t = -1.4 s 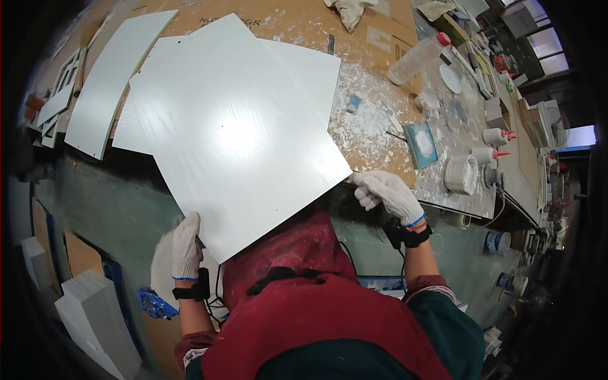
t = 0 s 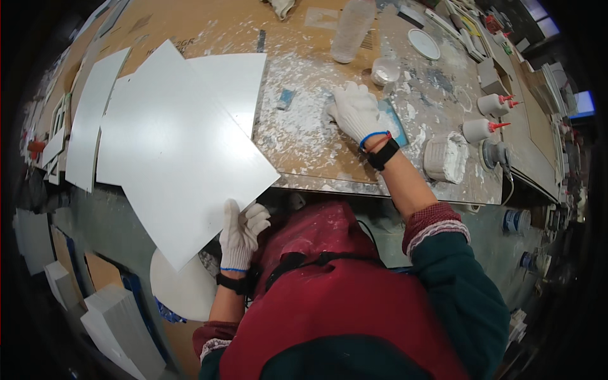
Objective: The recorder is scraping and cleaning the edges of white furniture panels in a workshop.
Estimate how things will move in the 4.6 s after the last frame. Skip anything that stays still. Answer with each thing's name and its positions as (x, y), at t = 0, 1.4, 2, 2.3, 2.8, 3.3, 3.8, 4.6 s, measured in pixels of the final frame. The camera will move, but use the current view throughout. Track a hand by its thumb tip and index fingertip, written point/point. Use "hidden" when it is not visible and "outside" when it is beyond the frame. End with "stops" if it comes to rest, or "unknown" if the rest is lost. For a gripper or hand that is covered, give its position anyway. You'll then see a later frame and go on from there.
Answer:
putty-covered metal scraper: hidden (451, 188) (429, 194) (452, 186) (470, 172) (463, 162) (457, 153) (454, 160)
left hand: (227, 200)/(252, 207) (239, 226)/(257, 227) (251, 218)/(260, 220) (244, 216)/(253, 214) (237, 219)/(247, 210) stops
right hand: (333, 104)/(341, 98) (444, 193)/(450, 187) (420, 203)/(432, 198) (450, 193)/(434, 195) (464, 178)/(463, 180) (455, 163)/(457, 160) (461, 155)/(464, 165) (455, 169)/(457, 166)

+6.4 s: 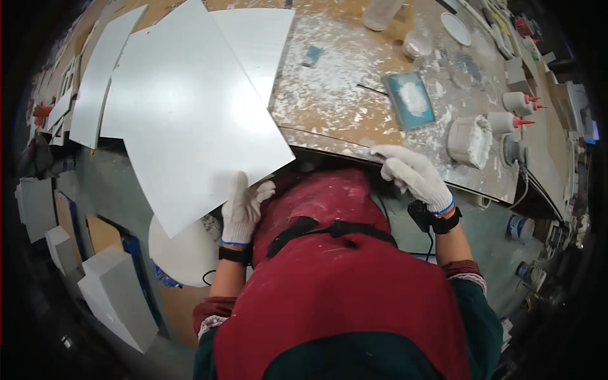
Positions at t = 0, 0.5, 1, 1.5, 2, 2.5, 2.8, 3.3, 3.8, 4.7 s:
large white rectangular panel: (193, 116) (197, 108) (194, 106) (196, 110) (197, 117) (196, 123) (196, 124) (197, 125) (194, 125) (192, 144)
putty-covered metal scraper: (373, 155) (482, 137) (471, 154) (479, 151) (304, 166) (298, 162) (297, 161) (297, 163) (312, 158) (277, 170)
left hand: (232, 177)/(253, 174) (229, 170)/(254, 172) (229, 170)/(254, 173) (231, 172)/(256, 175) (237, 177)/(256, 170) (236, 177)/(258, 169) (238, 177)/(258, 171) (237, 180)/(257, 173) (239, 177)/(258, 167) (232, 190)/(247, 180)
right hand: (392, 160)/(378, 151) (479, 150)/(482, 142) (477, 158)/(474, 154) (486, 156)/(476, 150) (319, 179)/(308, 163) (313, 171)/(296, 156) (314, 170)/(294, 157) (313, 171)/(296, 159) (324, 163)/(310, 152) (292, 164)/(281, 164)

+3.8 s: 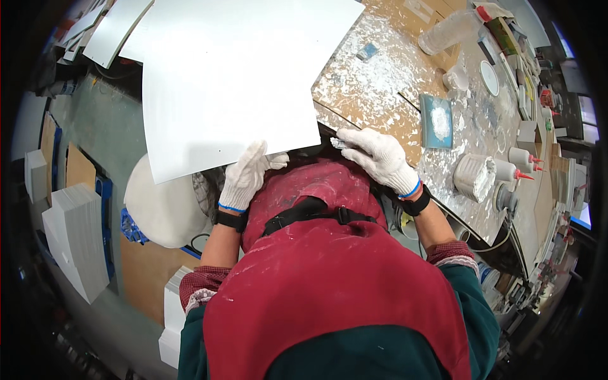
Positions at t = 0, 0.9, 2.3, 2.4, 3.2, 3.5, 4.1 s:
large white rectangular panel: (227, 72) (217, 91) (214, 94) stops
putty-covered metal scraper: (339, 143) (303, 143) (308, 143) stops
left hand: (255, 140)/(276, 137) (243, 151)/(260, 147) (245, 150)/(262, 142) (245, 150)/(262, 142) (246, 149)/(260, 141) stops
right hand: (348, 152)/(340, 137) (320, 142)/(309, 139) (311, 139)/(329, 147) (313, 140)/(328, 148) (330, 141)/(305, 134) (331, 143)/(301, 140) (334, 144)/(308, 143)

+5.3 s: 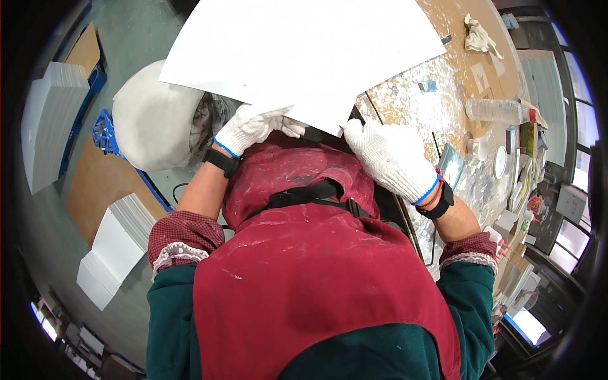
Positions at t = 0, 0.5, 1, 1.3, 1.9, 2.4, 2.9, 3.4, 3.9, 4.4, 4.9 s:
putty-covered metal scraper: (343, 127) (349, 141) (346, 128) (351, 126) (346, 123) (353, 136) (350, 133) (346, 132) (357, 144) (403, 122) (411, 131)
right hand: (361, 145)/(358, 138) (372, 154)/(369, 145) (364, 141)/(362, 135) (372, 141)/(367, 134) (364, 137)/(362, 130) (368, 149)/(359, 131) (354, 150)/(353, 125) (350, 149)/(351, 123) (358, 157)/(355, 135) (395, 128)/(410, 109) (331, 122)/(338, 106)

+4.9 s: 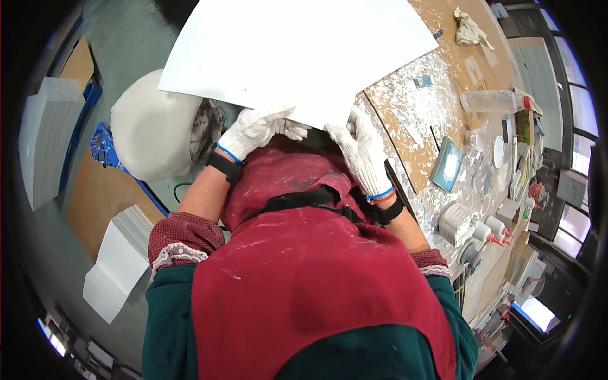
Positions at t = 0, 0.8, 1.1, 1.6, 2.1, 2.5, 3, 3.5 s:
large white rectangular panel: (275, 40) (268, 52) (272, 51) (278, 40) (296, 28) (296, 31) (295, 26) (291, 30)
left hand: (289, 104)/(305, 107) (305, 109)/(319, 112) (306, 107)/(322, 112) (306, 108)/(321, 115) (292, 109)/(310, 117) (284, 107)/(301, 121) (282, 102)/(297, 129) (288, 103)/(303, 118)
right hand: (332, 123)/(337, 106) (355, 116)/(347, 124) (364, 114)/(349, 124) (371, 148)/(368, 145) (335, 137)/(349, 134) (330, 133)/(330, 133) (345, 114)/(335, 128) (354, 120)/(348, 123)

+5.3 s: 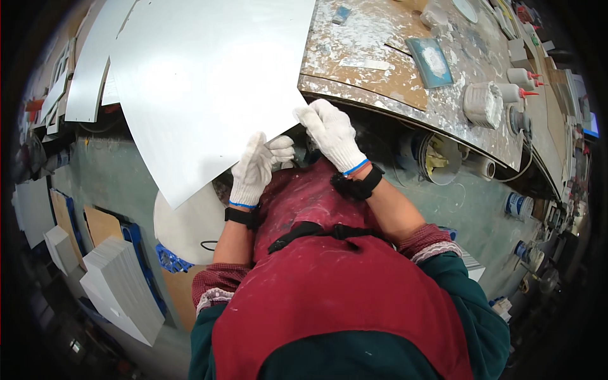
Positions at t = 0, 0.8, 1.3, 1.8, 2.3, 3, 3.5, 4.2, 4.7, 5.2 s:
large white rectangular panel: (207, 81) (203, 80) (191, 100) (192, 105) (191, 109) (194, 105) (194, 76) (198, 76) (197, 80) (188, 84)
dark flat metal blade: outside outside outside outside outside outside outside outside (295, 4) (265, 74)
left hand: (254, 130)/(282, 136) (254, 133)/(279, 138) (232, 154)/(246, 146) (223, 152)/(233, 141) (226, 156)/(231, 144) (233, 154)/(237, 147) (237, 120)/(246, 114) (242, 111)/(248, 102) (242, 111)/(246, 102) (227, 119)/(236, 111)
right hand: (301, 109)/(308, 121) (339, 125)/(336, 131) (331, 119)/(323, 112) (260, 117)/(269, 117) (275, 141)/(272, 131) (256, 126)/(257, 124) (354, 21)/(355, 22) outside outside (278, 59)/(272, 62)

